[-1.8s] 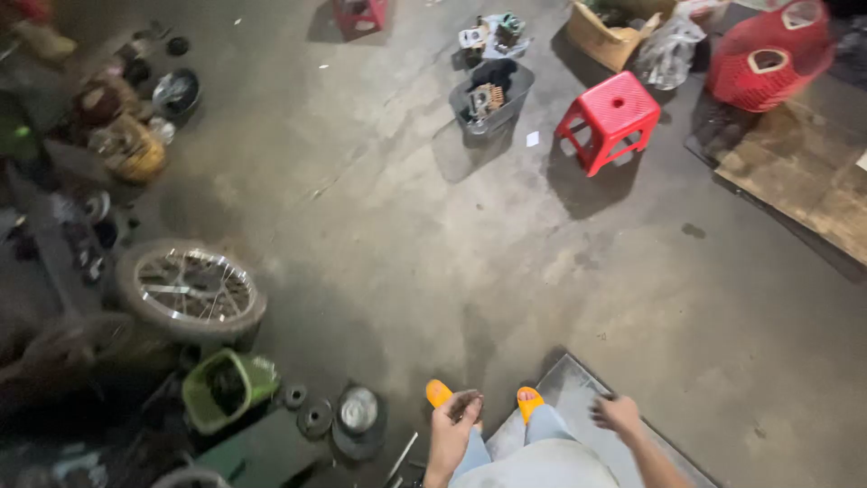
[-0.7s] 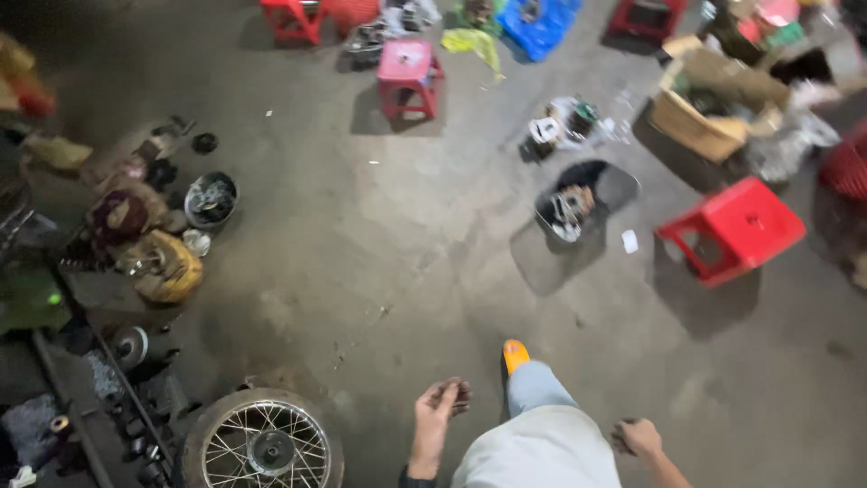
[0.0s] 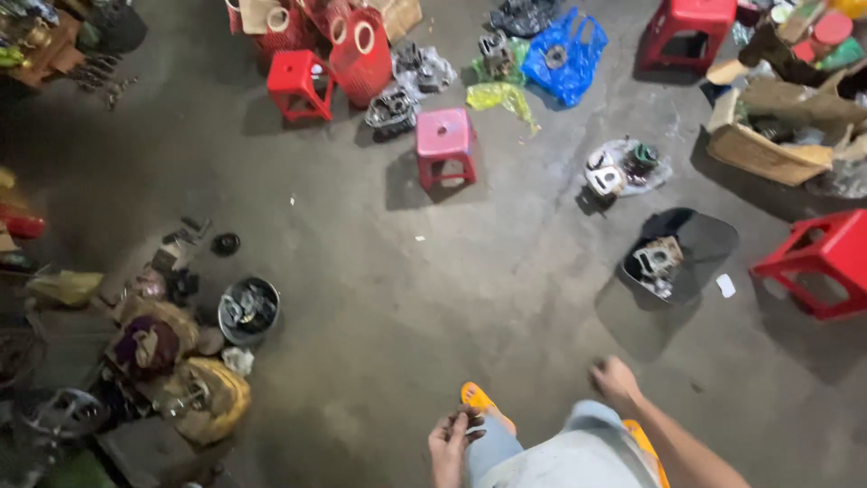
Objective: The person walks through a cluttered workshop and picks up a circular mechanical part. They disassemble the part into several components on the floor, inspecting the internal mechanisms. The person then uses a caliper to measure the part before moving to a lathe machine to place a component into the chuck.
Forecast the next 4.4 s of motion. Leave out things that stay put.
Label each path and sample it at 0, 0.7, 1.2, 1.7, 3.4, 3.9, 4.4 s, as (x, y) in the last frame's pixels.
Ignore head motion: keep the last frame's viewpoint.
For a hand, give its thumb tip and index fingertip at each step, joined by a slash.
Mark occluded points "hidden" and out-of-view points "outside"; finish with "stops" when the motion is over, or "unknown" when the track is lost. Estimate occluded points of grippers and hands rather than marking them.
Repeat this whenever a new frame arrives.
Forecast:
left hand: (461, 419)/(468, 412) (344, 253)/(352, 248) (256, 193)/(263, 191) (145, 101)/(149, 100) outside outside outside
right hand: (592, 372)/(595, 388) (518, 281)/(525, 283) (278, 137)/(277, 148) (226, 106)/(228, 110) unknown

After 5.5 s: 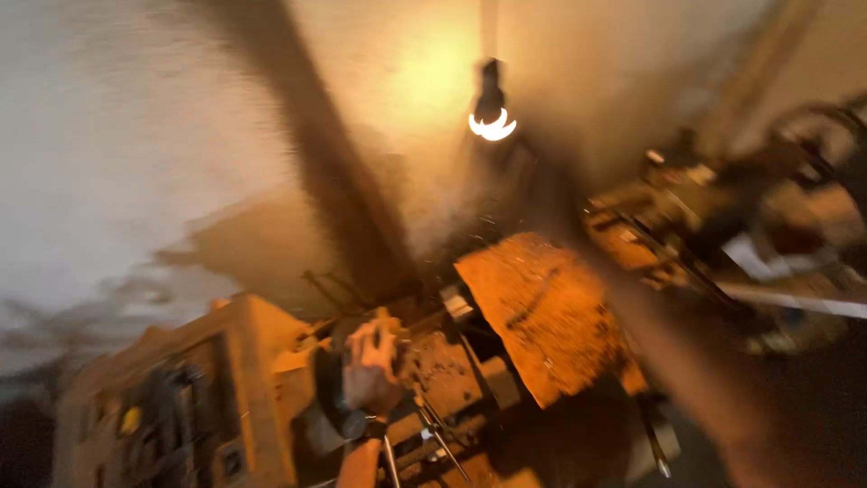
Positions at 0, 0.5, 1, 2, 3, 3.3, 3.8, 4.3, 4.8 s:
right hand: (499, 188)/(494, 172) outside outside outside outside outside outside outside outside

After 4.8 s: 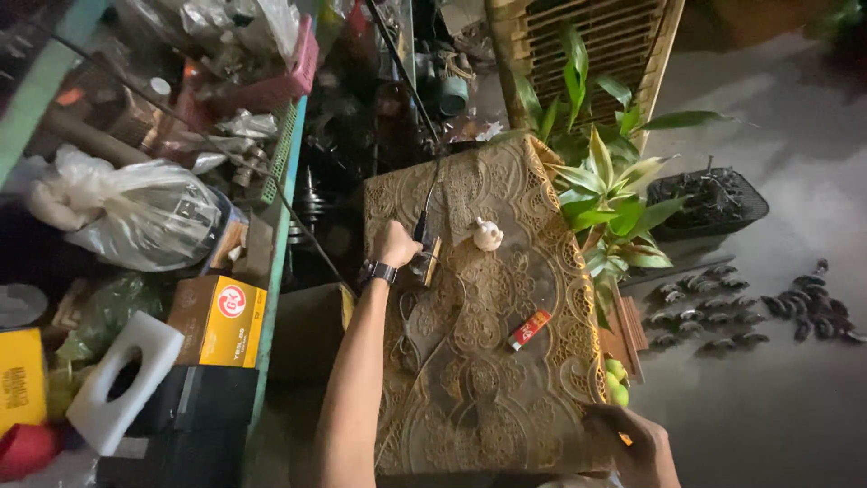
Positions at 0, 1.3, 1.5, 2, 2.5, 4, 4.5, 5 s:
left hand: (416, 247)/(405, 248) outside outside outside outside unknown
right hand: (596, 430)/(590, 417) outside outside outside unknown

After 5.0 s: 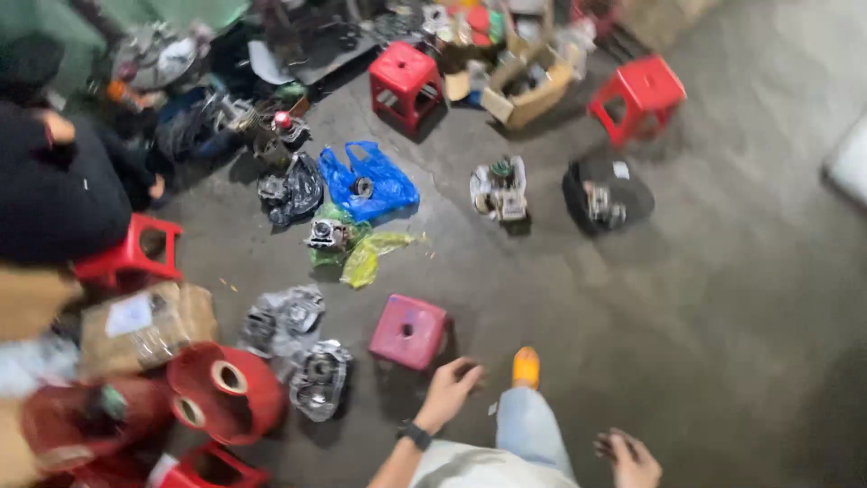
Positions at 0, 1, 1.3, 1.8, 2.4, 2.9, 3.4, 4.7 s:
silver clutch drum with shaft: (362, 187) (362, 187) (362, 187) (377, 182) (386, 186) (386, 205) stops
left hand: (479, 367)/(484, 364) (419, 219)/(423, 219) (434, 215)/(437, 216) (412, 182)/(412, 183) (408, 190)/(410, 192) (404, 195)/(407, 196) stops
right hand: (615, 432)/(609, 430) (434, 208)/(433, 208) (419, 186)/(408, 178) (380, 185)/(381, 183) (394, 188)/(397, 184) (401, 162)/(405, 162) (401, 192)/(388, 178) (386, 175)/(386, 167)

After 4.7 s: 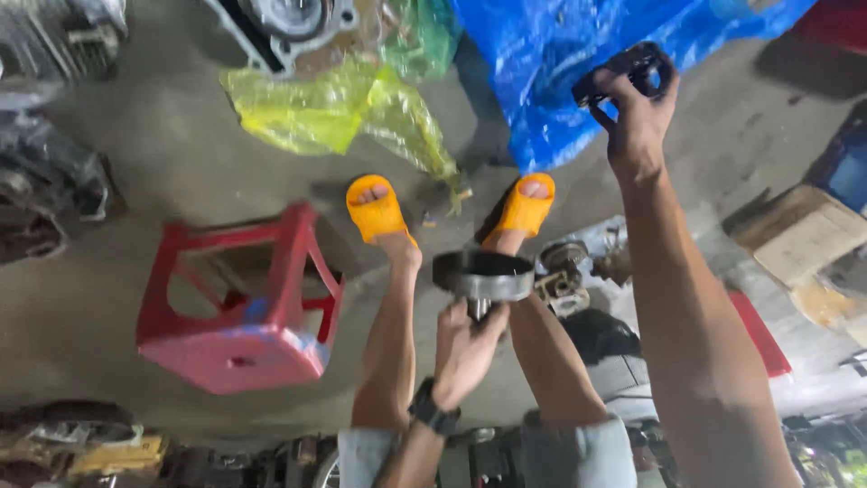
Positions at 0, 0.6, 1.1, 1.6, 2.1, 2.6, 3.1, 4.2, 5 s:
silver clutch drum with shaft: (482, 278) outside outside outside outside outside outside hidden outside
dark clutch shoe assembly: (623, 76) hidden hidden outside outside outside outside hidden hidden
left hand: (504, 316)/(500, 319) outside outside outside outside outside outside outside outside
right hand: (605, 91)/(644, 59) outside unknown

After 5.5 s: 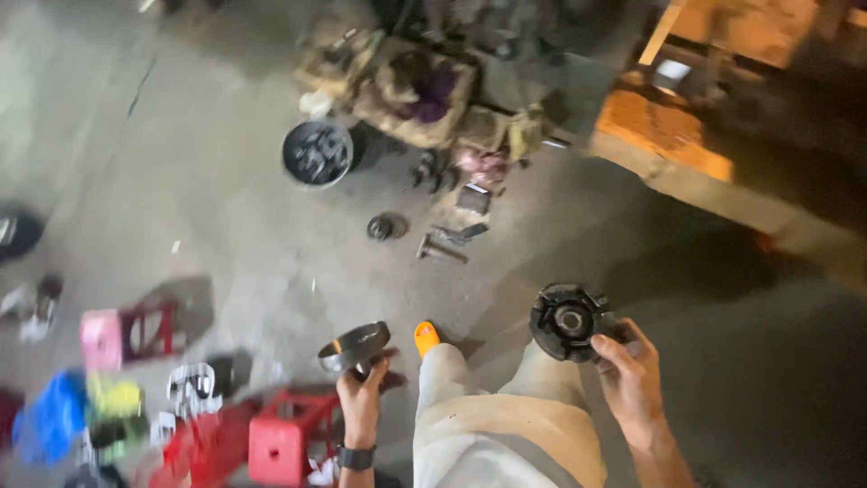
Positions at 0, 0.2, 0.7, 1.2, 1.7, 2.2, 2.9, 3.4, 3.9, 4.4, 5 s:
silver clutch drum with shaft: (355, 348) (379, 398) (361, 467) (367, 463) (403, 346) (424, 326) (379, 329) (365, 305) stops
dark clutch shoe assembly: (570, 321) (554, 307) (454, 382) (444, 357) (435, 282) (420, 276) (355, 303) stops
black clutch drum with holes: (381, 228) (381, 228) (381, 228) (381, 228) (381, 228) (381, 228) (381, 228) (381, 228) (378, 233) (361, 228) (346, 248)
left hand: (384, 362)/(381, 350) (403, 410)/(405, 407) (387, 467)/(390, 461) (388, 461)/(391, 456) (421, 349)/(425, 350) (434, 327)/(438, 333) (381, 337)/(376, 341) (367, 307)/(362, 312) (370, 334)/(362, 335) (375, 300)/(373, 299) (356, 278)/(348, 280)
right hand: (598, 344)/(596, 331) (587, 323)/(586, 314) (497, 357)/(502, 354) (478, 336)/(484, 329) (464, 287)/(468, 278) (438, 270)/(441, 264) (366, 277)/(374, 276) (384, 210)/(383, 206) (381, 233)/(377, 225) (365, 221)/(359, 216) (344, 233)/(334, 228)

